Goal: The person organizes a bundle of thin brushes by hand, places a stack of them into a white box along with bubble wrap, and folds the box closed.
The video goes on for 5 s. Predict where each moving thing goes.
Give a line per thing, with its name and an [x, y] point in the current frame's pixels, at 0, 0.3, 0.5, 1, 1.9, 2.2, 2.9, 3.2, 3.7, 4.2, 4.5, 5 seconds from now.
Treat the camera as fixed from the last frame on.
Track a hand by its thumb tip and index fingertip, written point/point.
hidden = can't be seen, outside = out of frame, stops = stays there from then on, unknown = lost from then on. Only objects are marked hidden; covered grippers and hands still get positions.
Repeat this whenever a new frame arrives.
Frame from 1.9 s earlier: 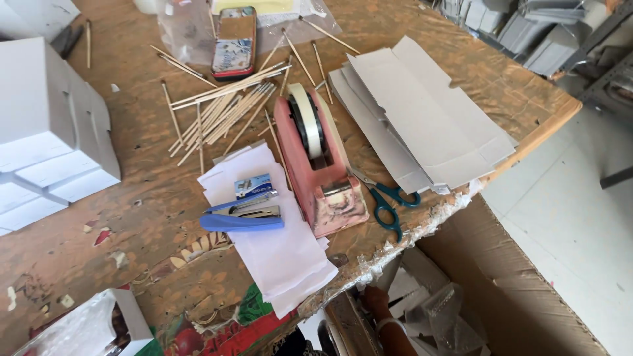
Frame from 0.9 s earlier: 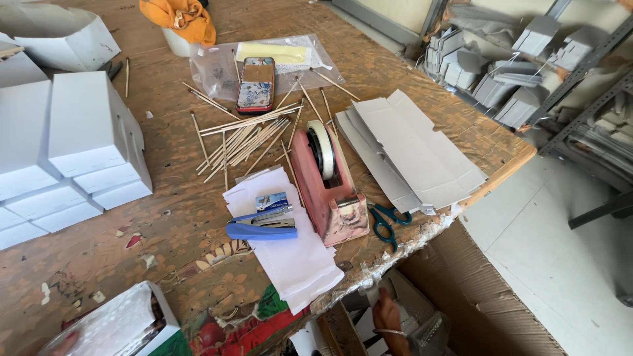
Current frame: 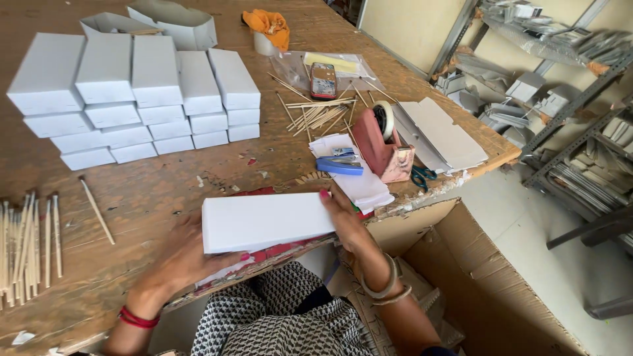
white box base filled with brushes and bubble wrap: [262, 252] [242, 259] [245, 247] [240, 258] [242, 254] [243, 250] [241, 212] [247, 215] [265, 213] [267, 209] [263, 215] [263, 210]
white box lid: [267, 222] [241, 235] [245, 223] [237, 237] [242, 238] [242, 241] [239, 204] [245, 209] [265, 206] [267, 202] [262, 208] [261, 202]
left hand: [240, 261]/[237, 218] [228, 262]/[220, 230] [240, 262]/[226, 227] [242, 262]/[207, 238] [156, 313]/[163, 302] [254, 269]/[220, 211] [228, 240]/[213, 223] [239, 218]/[237, 201] [234, 225]/[236, 215] stops
right hand: [325, 194]/[317, 191] [280, 216]/[275, 193] [291, 246]/[278, 197] [279, 249]/[259, 205] [215, 293]/[173, 248] [261, 273]/[240, 216] [259, 223]/[250, 191] [256, 231]/[252, 195] [428, 159]/[426, 149] [410, 160]/[408, 161] [409, 168]/[407, 168] [305, 204]/[274, 234]

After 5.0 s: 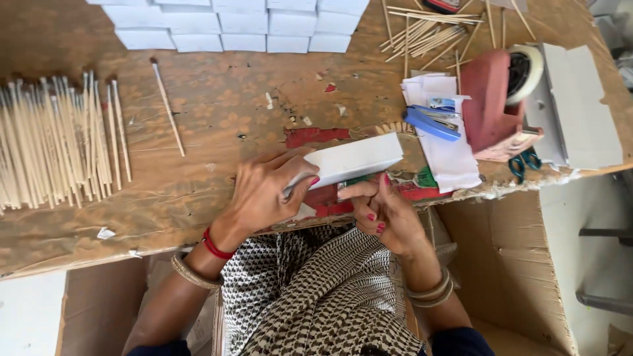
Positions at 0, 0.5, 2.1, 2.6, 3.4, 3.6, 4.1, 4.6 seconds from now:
white box base filled with brushes and bubble wrap: [344, 172] [343, 173] [212, 163] [332, 176] [312, 159] [299, 147] [313, 162] [308, 160]
white box lid: [344, 162] [343, 164] [213, 154] [332, 168] [313, 152] [302, 139] [314, 155] [307, 155]
left hand: [306, 181]/[312, 171] [298, 191]/[333, 173] [188, 111]/[191, 91] [331, 196]/[346, 182] [295, 200]/[330, 181] [304, 196]/[286, 132] [279, 188]/[290, 163] [276, 174]/[279, 163]
right hand: [391, 176]/[345, 195] [384, 191]/[342, 197] [511, 150]/[507, 153] [495, 208]/[433, 220] [395, 212]/[333, 188] [459, 190]/[444, 173] [540, 126]/[528, 123] [518, 134]/[513, 133]

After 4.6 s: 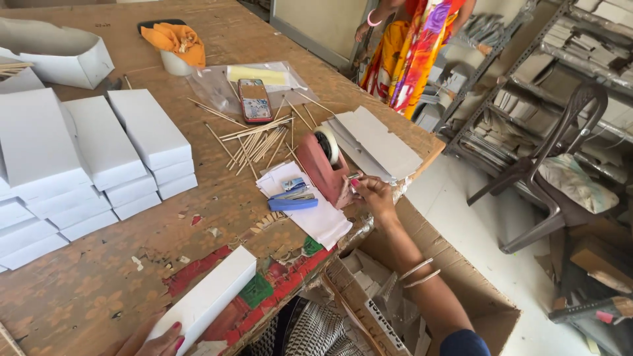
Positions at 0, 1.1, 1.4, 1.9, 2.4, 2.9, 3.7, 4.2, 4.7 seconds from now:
white box base filled with brushes and bubble wrap: [206, 301] [210, 309] [212, 307] [130, 346] [155, 323] [152, 330] outside [174, 325] [259, 342]
white box lid: [203, 297] [212, 299] [212, 299] [130, 337] [163, 308] [164, 309] [209, 353] [179, 311] [263, 330]
left hand: [178, 336]/[175, 324] [179, 354]/[189, 316] outside/[200, 335] outside/[103, 331] [165, 309]/[155, 299] [171, 309]/[161, 299] outside outside/[201, 340] outside/[276, 343]
right hand: [355, 186]/[353, 186] [235, 281]/[206, 335] [267, 309]/[248, 324] [246, 324]/[233, 314] [366, 166]/[360, 170] [370, 177]/[368, 177] [292, 294]/outside [266, 294]/[216, 331] [282, 285]/[268, 294]

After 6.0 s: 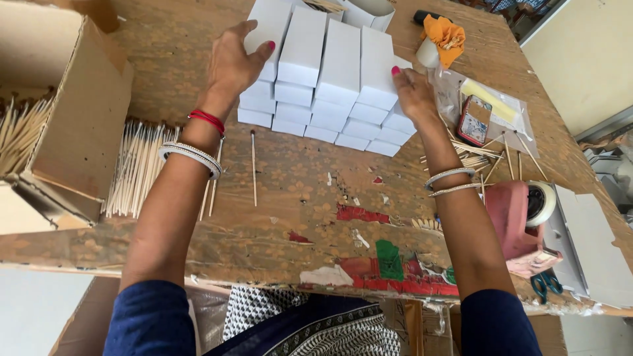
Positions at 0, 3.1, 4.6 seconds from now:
piece of bubble wrap: hidden [196, 345] outside
left hand: [269, 49]/[248, 22] [171, 351]/[174, 348] outside
right hand: [393, 70]/[395, 78] [256, 270]/[240, 244] [350, 280]/[339, 263]

